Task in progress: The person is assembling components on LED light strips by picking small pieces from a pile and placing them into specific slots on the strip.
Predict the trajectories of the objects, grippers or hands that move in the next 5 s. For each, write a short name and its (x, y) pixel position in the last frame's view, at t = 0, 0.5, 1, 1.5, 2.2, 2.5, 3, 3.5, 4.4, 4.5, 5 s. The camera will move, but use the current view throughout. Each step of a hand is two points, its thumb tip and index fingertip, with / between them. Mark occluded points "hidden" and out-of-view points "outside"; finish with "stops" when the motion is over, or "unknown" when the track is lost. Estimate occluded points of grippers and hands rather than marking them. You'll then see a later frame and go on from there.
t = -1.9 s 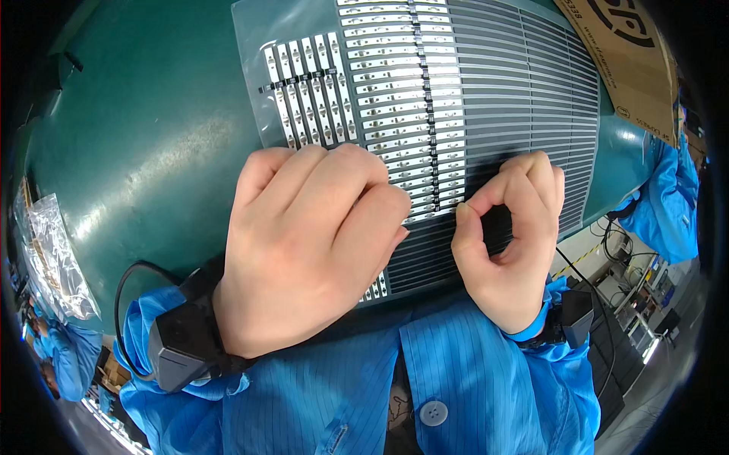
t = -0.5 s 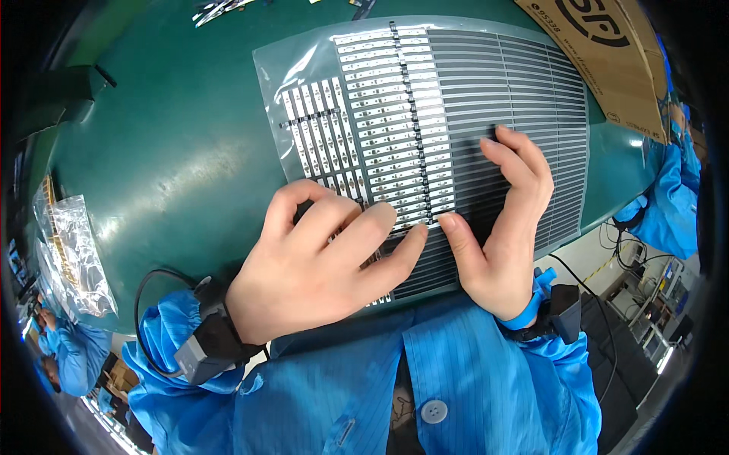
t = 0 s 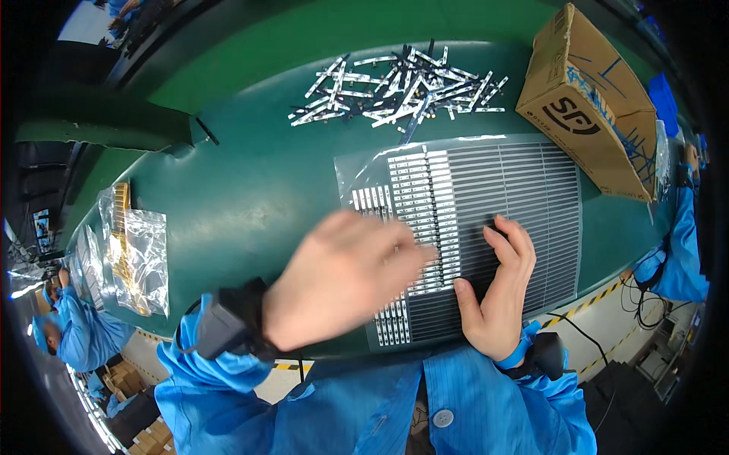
white LED strip: hidden hidden (334, 71) (425, 231) (436, 270) (460, 301) (453, 349) (446, 343) (436, 335) (433, 330) (447, 304)
blue backing film: hidden hidden hidden hidden hidden hidden (470, 312) (625, 103) hidden hidden hidden
left hand: (398, 277)/(433, 257) (345, 112)/(344, 105) (326, 105)/(328, 97) (433, 244)/(432, 232) (446, 282)/(444, 270) (439, 294)/(448, 286) (439, 346)/(442, 343) (422, 323)/(427, 318) (412, 343)/(424, 304) (407, 337)/(418, 300) (374, 311)/(395, 304)
right hand: (461, 281)/(487, 231) (456, 281)/(482, 233) (457, 283)/(478, 240) (475, 293)/(483, 277) (475, 295)/(483, 288) (484, 311)/(489, 302) (495, 296)/(503, 288) (642, 112)/(641, 112) (450, 342)/(457, 329) (450, 343)/(457, 333) (467, 308)/(472, 306)

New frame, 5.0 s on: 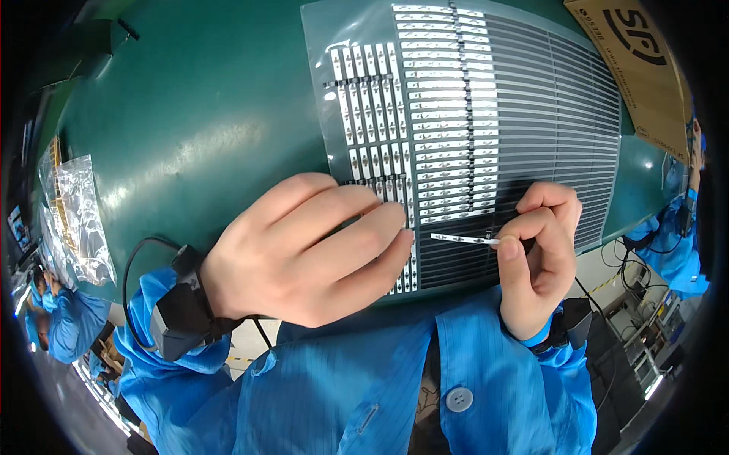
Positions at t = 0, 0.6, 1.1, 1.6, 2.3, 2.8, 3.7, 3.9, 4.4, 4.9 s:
white LED strip: (464, 239) (451, 233) (450, 231) (451, 230) (451, 226) (447, 224) (450, 224) stops
left hand: (363, 249)/(396, 238) (367, 244)/(401, 238) (366, 243)/(402, 236) (368, 246)/(404, 237) (366, 248)/(405, 240) (360, 247)/(400, 241) (367, 272)/(423, 231) (365, 267)/(425, 230) (365, 264)/(425, 232) (382, 278)/(436, 230)
right hand: (491, 245)/(499, 243) (483, 239)/(491, 237) (482, 234)/(490, 232) (482, 232)/(490, 232) (481, 230)/(491, 230) (477, 231)/(487, 231) (477, 229)/(484, 221) (476, 228)/(484, 219) (500, 214)/(516, 214) (468, 215)/(513, 190)

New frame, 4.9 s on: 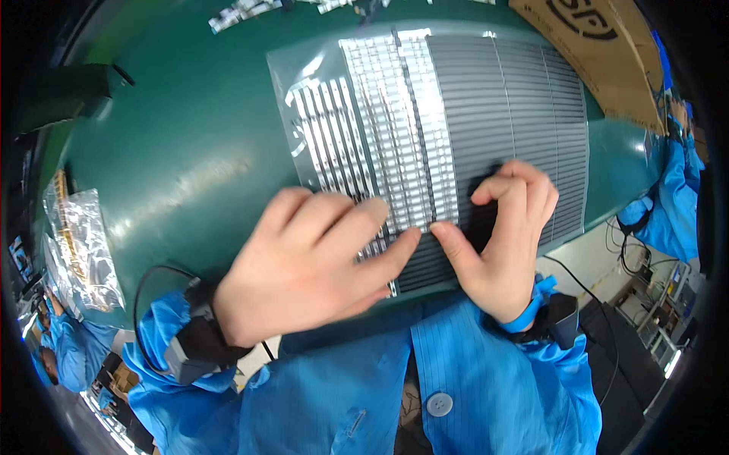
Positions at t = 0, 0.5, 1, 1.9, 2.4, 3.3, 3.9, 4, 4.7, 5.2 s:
white LED strip: hidden hidden (376, 3) (464, 236) (450, 250) (467, 334) (423, 326) (423, 307) (423, 260) (408, 259)
blue backing film: hidden hidden hidden hidden hidden (469, 301) (637, 25) hidden hidden hidden
left hand: (365, 290)/(408, 241) (341, 26)/(336, 5) (355, 3)/(346, 0) (398, 226)/(432, 217) (402, 231)/(407, 242) (438, 326)/(466, 307) (399, 302)/(415, 306) (399, 297)/(411, 295) (392, 279)/(417, 261) (377, 278)/(386, 221)
right hand: (442, 224)/(479, 194) (458, 221)/(475, 193) (453, 220)/(472, 192) (491, 263)/(484, 254) (470, 267)/(476, 259) (487, 273)/(489, 273) unknown

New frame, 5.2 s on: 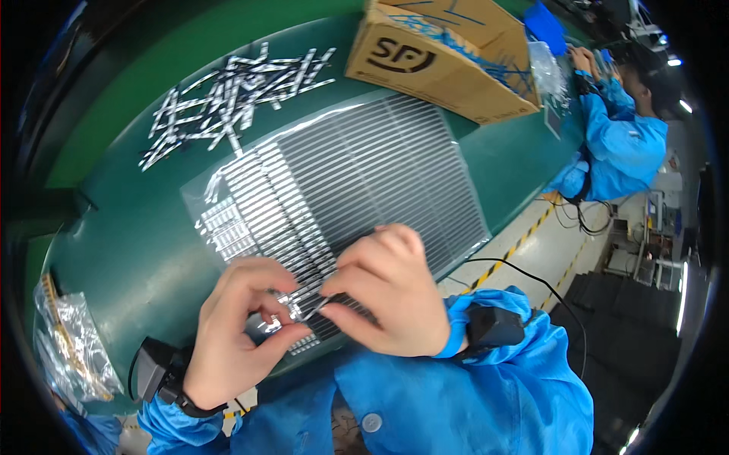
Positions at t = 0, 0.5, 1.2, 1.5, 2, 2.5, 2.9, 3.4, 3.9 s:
white LED strip: (312, 311) (337, 291) (369, 266) (347, 306) (335, 302) (333, 299) (331, 297) stops
left hand: (300, 331)/(283, 287) (252, 319)/(241, 271) (281, 330)/(281, 312) (286, 334)/(288, 318) (281, 326)/(292, 315) (281, 327)/(293, 314) (281, 331)/(293, 315) (282, 330)/(294, 315) (285, 340)/(302, 308)
right hand: (334, 311)/(335, 294) (309, 310)/(324, 300) (394, 263)/(395, 263) (366, 297)/(370, 293) (365, 294)/(367, 288) (364, 290)/(364, 286) (363, 288)/(361, 285) (366, 289)/(358, 284) (359, 286)/(351, 282)

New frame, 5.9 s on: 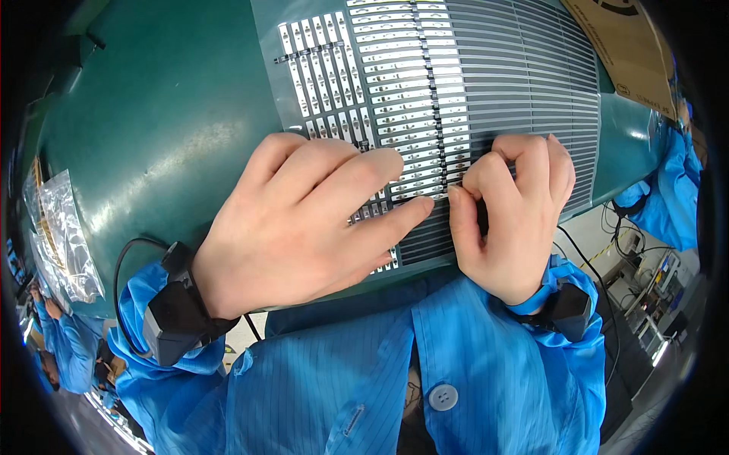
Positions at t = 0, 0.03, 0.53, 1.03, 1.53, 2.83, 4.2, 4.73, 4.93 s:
white LED strip: hidden hidden hidden hidden outside outside (460, 227) (485, 328) (470, 341)
blue backing film: hidden hidden hidden hidden hidden hidden hidden (501, 266) (555, 224)
left hand: (354, 252)/(420, 210) (354, 252)/(420, 210) (361, 259)/(418, 212) (376, 266)/(416, 213) (376, 273)/(427, 209) outside (422, 238)/(438, 219) (440, 324)/(468, 318) (439, 319)/(466, 319)
right hand: (460, 191)/(475, 180) (460, 190)/(476, 180) (470, 195)/(495, 185) (460, 199)/(479, 183) (458, 193)/(478, 175) (470, 190)/(489, 169) (497, 240)/(510, 232) (515, 246)/(530, 244) (603, 179)/(618, 183)

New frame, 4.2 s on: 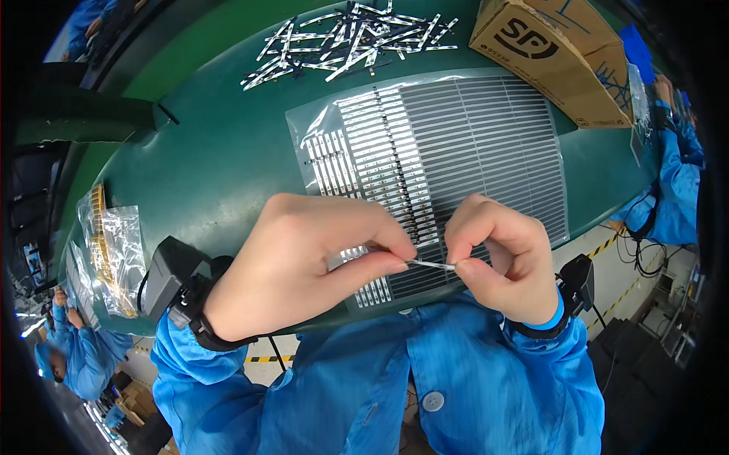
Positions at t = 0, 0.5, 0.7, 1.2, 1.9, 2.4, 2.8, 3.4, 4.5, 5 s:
white LED strip: (424, 263) (440, 329) (429, 337) (400, 301) (366, 247) (365, 247) (413, 185) (443, 167) (446, 169) (448, 179)
blue backing film: hidden (446, 283) (469, 247) hidden hidden hidden hidden hidden hidden hidden
left hand: (391, 267)/(397, 254) (403, 322)/(418, 314) (402, 318)/(413, 312) (378, 289)/(388, 285) (369, 261)/(357, 209) (368, 264)/(352, 209) (395, 277)/(415, 254) (429, 319)/(447, 273) (440, 313)/(441, 277) (439, 304)/(431, 286)
right hand: (450, 269)/(452, 260) (459, 270)/(462, 265) (514, 209)/(519, 207) (609, 44)/(611, 49) (576, 272)/(577, 249) (568, 284)/(567, 280) (504, 284)/(476, 282) (468, 283)/(428, 279) (454, 285)/(416, 287) (450, 288)/(411, 281)

